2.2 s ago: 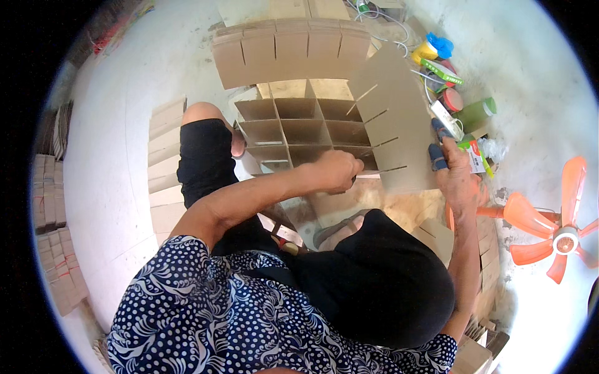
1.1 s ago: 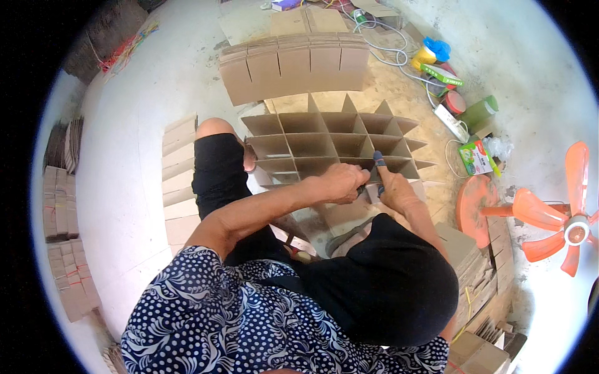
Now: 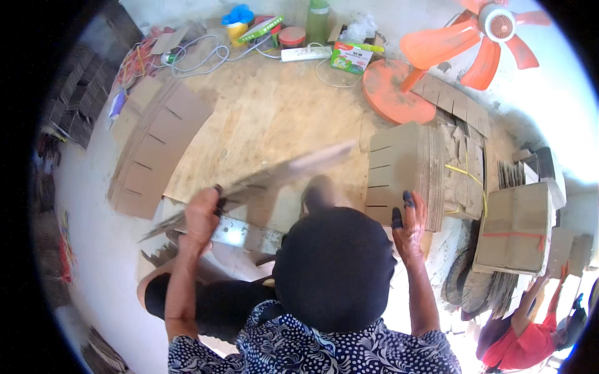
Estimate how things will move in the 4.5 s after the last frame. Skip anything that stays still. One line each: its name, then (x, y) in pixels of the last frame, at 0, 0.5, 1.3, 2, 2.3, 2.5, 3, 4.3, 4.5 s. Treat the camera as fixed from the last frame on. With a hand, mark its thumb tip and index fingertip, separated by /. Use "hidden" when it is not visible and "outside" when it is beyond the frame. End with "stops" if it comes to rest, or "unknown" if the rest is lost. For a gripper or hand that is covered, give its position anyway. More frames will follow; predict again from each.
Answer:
cardboard partition grid: (255, 187) (101, 267) hidden hidden hidden hidden hidden hidden hidden
short slotted cardboard divider: (393, 173) (391, 154) (387, 127) (411, 118) (299, 112) (247, 59) (195, 63) (240, 82) (243, 84)
long slotted cardboard strip: hidden hidden (165, 132) (181, 126) (178, 125) (178, 122) (201, 140) (218, 151) (218, 160)
left hand: (215, 205)/(217, 195) (102, 292)/(92, 289) (155, 154)/(150, 145) (170, 113)/(166, 108) (170, 108)/(171, 102) (175, 113)/(176, 109) (207, 116)/(209, 113) (168, 108)/(162, 105) (174, 116)/(173, 114)
right hand: (401, 211)/(409, 197) (394, 190)/(405, 173) (411, 165)/(418, 156) (427, 167)/(429, 168) (335, 124)/(335, 120) (275, 81)/(277, 67) (233, 82)/(220, 54) (262, 90)/(254, 73) (265, 91)/(259, 72)

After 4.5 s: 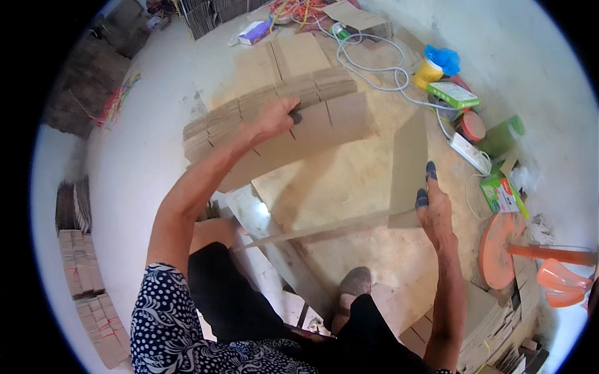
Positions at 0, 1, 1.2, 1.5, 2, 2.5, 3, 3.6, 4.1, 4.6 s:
short slotted cardboard divider: (408, 168) (434, 174) (427, 178) (413, 196) (408, 177) (411, 183) (419, 179) (406, 199) (394, 206) (413, 205)
long slotted cardboard strip: (318, 231) (348, 257) (337, 249) (333, 253) (341, 269) (350, 274) (352, 281) (333, 279) (330, 283) (337, 288)
long slotted cardboard strip: (295, 136) (312, 188) (335, 201) (333, 242) (337, 249) (337, 259) (343, 261) (334, 266) (327, 269) (339, 265)
long slotted cardboard strip: hidden hidden hidden (282, 141) (289, 145) (293, 176) (318, 194) (338, 206) (326, 226) (338, 236)
long slotted cardboard strip: hidden hidden hidden hidden hidden (274, 145) (274, 145) (274, 145) (290, 128) (328, 177)
left hand: (293, 118)/(292, 114) (376, 184)/(383, 180) (391, 207)/(398, 203) (326, 131)/(325, 111) (279, 126)/(281, 123) (300, 170)/(304, 163) (335, 195)/(338, 188) (381, 202)/(383, 195) (282, 109)/(277, 96) (318, 173)/(319, 169)
right hand: (423, 196)/(433, 167) (430, 231)/(452, 194) (424, 226)/(437, 194) (418, 236)/(425, 206) (415, 231)/(430, 194) (416, 241)/(434, 200) (423, 245)/(440, 207) (412, 249)/(416, 229) (414, 237)/(419, 203) (421, 237)/(433, 197)

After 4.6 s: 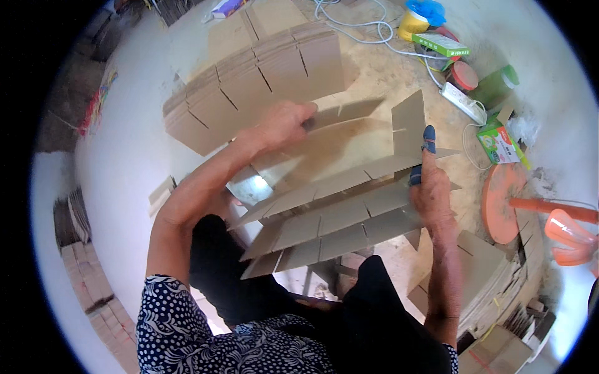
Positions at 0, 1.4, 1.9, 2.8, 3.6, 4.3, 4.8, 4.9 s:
short slotted cardboard divider: (409, 145) (381, 147) (444, 127) (474, 164) (473, 168) stops
long slotted cardboard strip: (337, 243) (321, 241) (379, 207) (408, 213) hidden hidden hidden hidden
long slotted cardboard strip: (337, 217) (323, 216) (371, 184) (402, 196) hidden hidden hidden hidden
long slotted cardboard strip: (332, 185) (320, 193) (360, 162) (385, 175) hidden hidden hidden hidden
long slotted cardboard strip: (314, 122) (307, 144) (356, 134) (363, 158) (314, 177) (310, 176) stops
short slotted cardboard divider: hidden hidden hidden (475, 270) (414, 145) (386, 158) stops
left hand: (304, 122)/(304, 118) (343, 135)/(345, 125) (290, 254)/(298, 230) (335, 235)/(338, 233) (332, 246)/(336, 237) stops
right hand: (421, 180)/(429, 135) (395, 161)/(389, 125) (444, 126)/(437, 106) (463, 325)/(480, 321) (474, 236)/(494, 203) (439, 238)/(448, 207) (434, 243)/(443, 209) (434, 242)/(444, 210)

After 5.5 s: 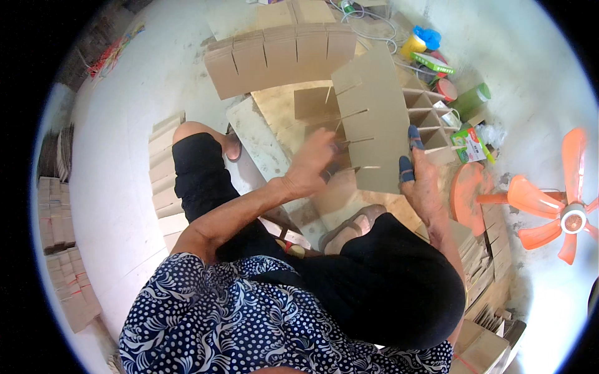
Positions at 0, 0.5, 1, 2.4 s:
long slotted cardboard strip: (318, 103) (318, 101) (324, 103) (375, 104)
short slotted cardboard divider: (374, 120) (371, 118) (370, 123) (341, 136)
left hand: (329, 166)/(331, 151) (305, 134)/(312, 126) (315, 113)/(322, 97) (308, 107)/(314, 101)
right hand: (406, 166)/(413, 128) (404, 163)/(411, 126) (402, 163)/(407, 127) (354, 178)/(356, 165)

